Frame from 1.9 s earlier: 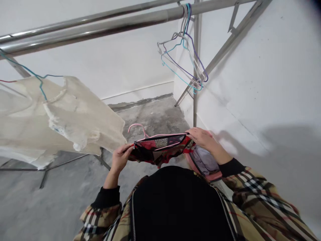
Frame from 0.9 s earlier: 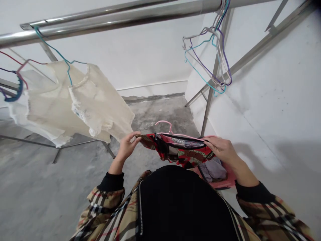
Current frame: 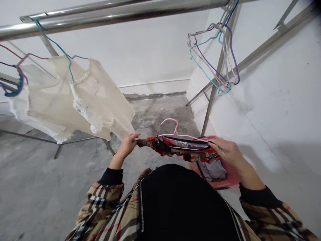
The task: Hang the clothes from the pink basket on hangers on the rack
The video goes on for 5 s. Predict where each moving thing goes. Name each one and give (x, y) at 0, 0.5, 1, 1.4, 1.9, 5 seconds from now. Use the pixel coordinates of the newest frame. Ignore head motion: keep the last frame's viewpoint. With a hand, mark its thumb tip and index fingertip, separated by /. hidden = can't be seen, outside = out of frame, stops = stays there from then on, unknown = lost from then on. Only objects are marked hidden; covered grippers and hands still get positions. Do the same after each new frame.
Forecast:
red patterned top: (178, 151) (179, 150) (178, 149) (175, 147) (156, 140) (125, 95)
pink hanger: (176, 134) (177, 132) (168, 134) (168, 134) (155, 122) hidden
light gray shirt: (213, 171) (213, 171) (213, 171) (213, 171) (213, 171) (229, 142)
left hand: (135, 141)/(141, 134) (135, 133)/(135, 131) (151, 130)/(150, 135) (149, 133)/(147, 132) (180, 144)/(179, 137) (205, 156)/(201, 147)
right hand: (211, 144)/(205, 142) (211, 144)/(205, 142) (204, 147)/(198, 144) (202, 147)/(197, 144) (182, 141)/(178, 138) (216, 150)/(214, 151)

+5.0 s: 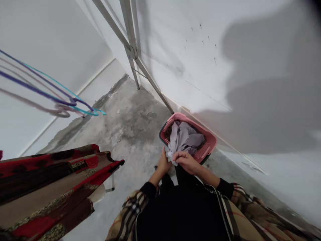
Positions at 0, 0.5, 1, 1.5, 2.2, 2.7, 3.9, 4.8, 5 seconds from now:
light gray shirt: (182, 139) (171, 173) (114, 222) outside hidden hidden outside outside outside
right hand: (174, 160)/(173, 161) outside outside unknown

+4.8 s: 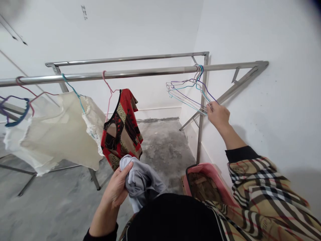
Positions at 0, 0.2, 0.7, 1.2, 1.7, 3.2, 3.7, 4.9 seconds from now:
light gray shirt: (142, 179) (140, 181) (137, 178) (139, 173) (139, 177) (144, 177) (139, 181) (155, 177)
white wire hanger: (193, 94) (192, 87) (190, 146) (174, 174) (167, 170) (161, 155) (156, 157) (144, 164)
left hand: (136, 162)/(135, 163) (136, 163)/(134, 164) (130, 158)/(129, 157) (134, 161)/(133, 157) (133, 162)/(130, 157) (133, 170)/(131, 173) (126, 175)/(124, 174) (128, 178)/(128, 176)
right hand: (208, 106)/(208, 106) (205, 102)/(203, 103) (191, 161)/(191, 161) (184, 170)/(181, 176) (178, 166)/(176, 173) (167, 168)/(167, 170) (168, 169)/(166, 167) (180, 169)/(176, 169)

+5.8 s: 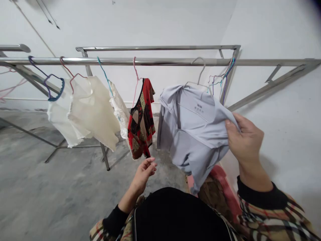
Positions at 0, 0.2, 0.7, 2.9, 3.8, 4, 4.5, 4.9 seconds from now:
light gray shirt: (193, 131) (184, 116) (163, 115) (161, 107) stops
white wire hanger: (198, 87) (186, 66) (163, 78) hidden hidden (162, 77) stops
khaki garment: (213, 195) (213, 195) (213, 195) (223, 178) (242, 176) (233, 165) (209, 180) (170, 193)
left hand: (156, 163)/(154, 160) (155, 165)/(153, 161) (151, 166)/(150, 165) (202, 178)/(193, 178) (222, 156)/(219, 159) (219, 149)/(215, 152) (214, 193)/(207, 204) (179, 191)/(163, 210)
right hand: (228, 120)/(226, 112) (207, 97)/(205, 88) (170, 111)/(171, 99) (224, 185)/(225, 185) (268, 195)/(270, 198) (232, 191)/(227, 187) (185, 167)/(178, 162) (163, 182)/(166, 179)

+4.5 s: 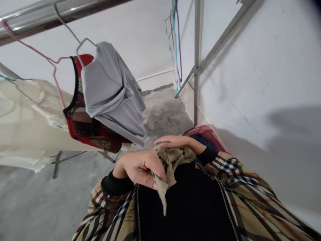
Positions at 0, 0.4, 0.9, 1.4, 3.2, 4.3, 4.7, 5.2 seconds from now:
khaki garment: (171, 164) (142, 185) (105, 169) (115, 164) (120, 175) (122, 171) (126, 168) (126, 169)
pale pink hanger: hidden (173, 45) (173, 45) (173, 45) (173, 45) (165, 61) (157, 79) (166, 52)
teal wire hanger: (176, 54) (176, 54) (176, 54) (176, 54) (214, 34) (199, 47) stops
purple wire hanger: (179, 47) (179, 47) (179, 47) (179, 47) (219, 25) (199, 32) stops
left hand: (159, 191)/(163, 196) (116, 207)/(117, 220) (86, 185)/(81, 182) (95, 170)/(96, 165) (102, 172)/(104, 166) (109, 164)/(111, 158) (111, 161)/(112, 154) (111, 163)/(112, 156)
right hand: (161, 148)/(154, 145) (145, 168)/(148, 164) (108, 135)/(109, 135) (119, 152)/(118, 152) (217, 42)/(219, 37) (185, 80)/(182, 79) (186, 92)/(181, 91) (194, 81)/(188, 82)

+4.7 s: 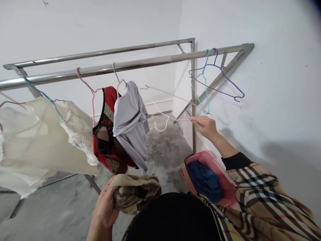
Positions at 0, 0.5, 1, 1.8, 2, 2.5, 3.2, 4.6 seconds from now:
khaki garment: (135, 192) (136, 193) (134, 195) (133, 190) (132, 184) (133, 182) (134, 187) (154, 177)
pale pink hanger: (168, 109) (177, 93) (237, 60) (195, 181) (182, 193) (175, 170) (160, 171) (154, 168)
left hand: (123, 183)/(122, 176) (123, 184)/(123, 177) (122, 186)/(122, 179) (120, 174)/(120, 171) (119, 171)/(120, 168) (122, 172)/(126, 167) (147, 180)/(150, 171) (125, 190)/(125, 186)
right hand: (192, 121)/(187, 119) (198, 113)/(193, 113) (202, 101)/(202, 104) (198, 158)/(194, 149) (192, 182)/(187, 176) (185, 164)/(182, 166) (158, 171)/(158, 175) (181, 155)/(179, 149)

